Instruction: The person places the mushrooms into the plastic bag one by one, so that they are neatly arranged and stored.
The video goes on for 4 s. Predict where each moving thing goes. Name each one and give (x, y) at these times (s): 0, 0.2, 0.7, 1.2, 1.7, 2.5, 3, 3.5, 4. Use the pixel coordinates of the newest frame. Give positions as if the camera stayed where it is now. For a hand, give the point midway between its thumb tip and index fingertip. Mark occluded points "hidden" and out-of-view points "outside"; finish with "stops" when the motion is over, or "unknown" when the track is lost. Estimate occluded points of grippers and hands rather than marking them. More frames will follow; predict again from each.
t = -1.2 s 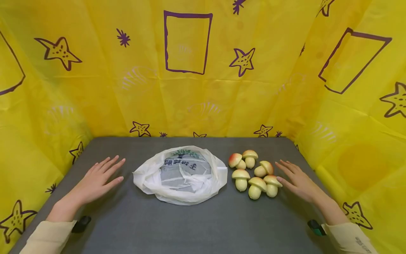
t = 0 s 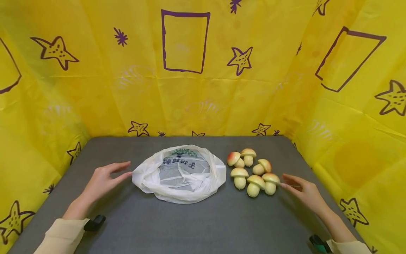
left hand: (126, 171) (127, 172) (131, 172) (133, 173) stops
right hand: (282, 181) (284, 186) (278, 191) (274, 189) (273, 187) (271, 186) (270, 187) (272, 186) (274, 183)

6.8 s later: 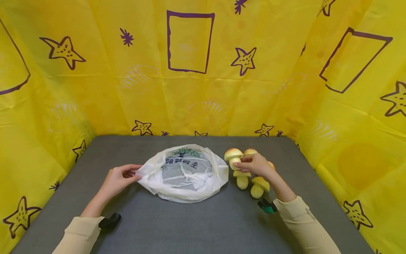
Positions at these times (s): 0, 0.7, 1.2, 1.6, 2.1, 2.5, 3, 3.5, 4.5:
cream toy mushroom: (234, 158) (222, 155) (209, 155) (202, 153) (194, 151) (190, 149) (183, 151) (179, 153) (174, 159)
right hand: (235, 164) (222, 162) (209, 162) (203, 158) (193, 157) (189, 156) (181, 156) (176, 159) (173, 163)

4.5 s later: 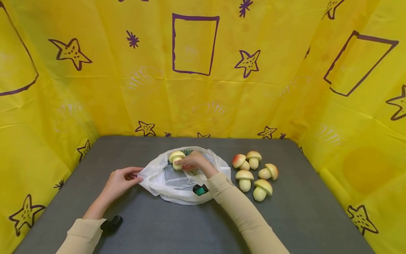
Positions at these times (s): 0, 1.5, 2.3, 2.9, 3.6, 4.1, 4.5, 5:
right hand: (176, 164) (174, 167) (177, 161) (193, 156) (222, 155) (238, 159) (245, 163) (256, 172)

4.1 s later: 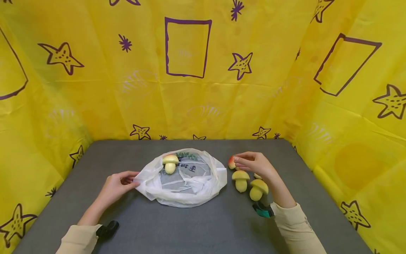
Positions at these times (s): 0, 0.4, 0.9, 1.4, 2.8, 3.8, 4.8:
right hand: (233, 159) (241, 163) (252, 172) (259, 180) (263, 193) (259, 193) (261, 188)

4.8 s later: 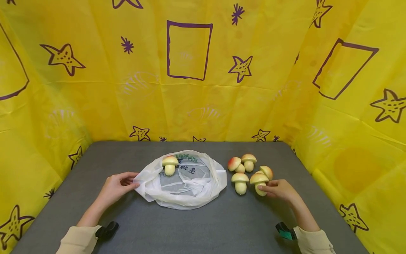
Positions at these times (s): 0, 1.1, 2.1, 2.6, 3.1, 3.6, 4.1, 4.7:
cream toy mushroom: (259, 183) (252, 171) (236, 162) (227, 158) (219, 156) (212, 155) (206, 154) (198, 155)
right hand: (260, 190) (253, 176) (236, 167) (228, 163) (219, 160) (212, 159) (204, 159) (196, 160)

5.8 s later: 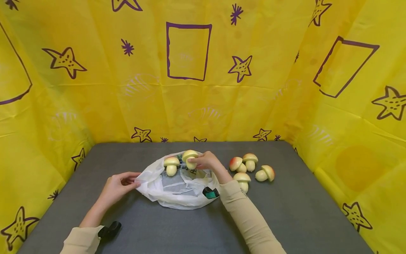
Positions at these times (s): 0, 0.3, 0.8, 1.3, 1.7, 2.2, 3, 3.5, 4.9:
right hand: (188, 164) (188, 164) (187, 165) (188, 166) (187, 167) (186, 168) (185, 171) (185, 172) (198, 164)

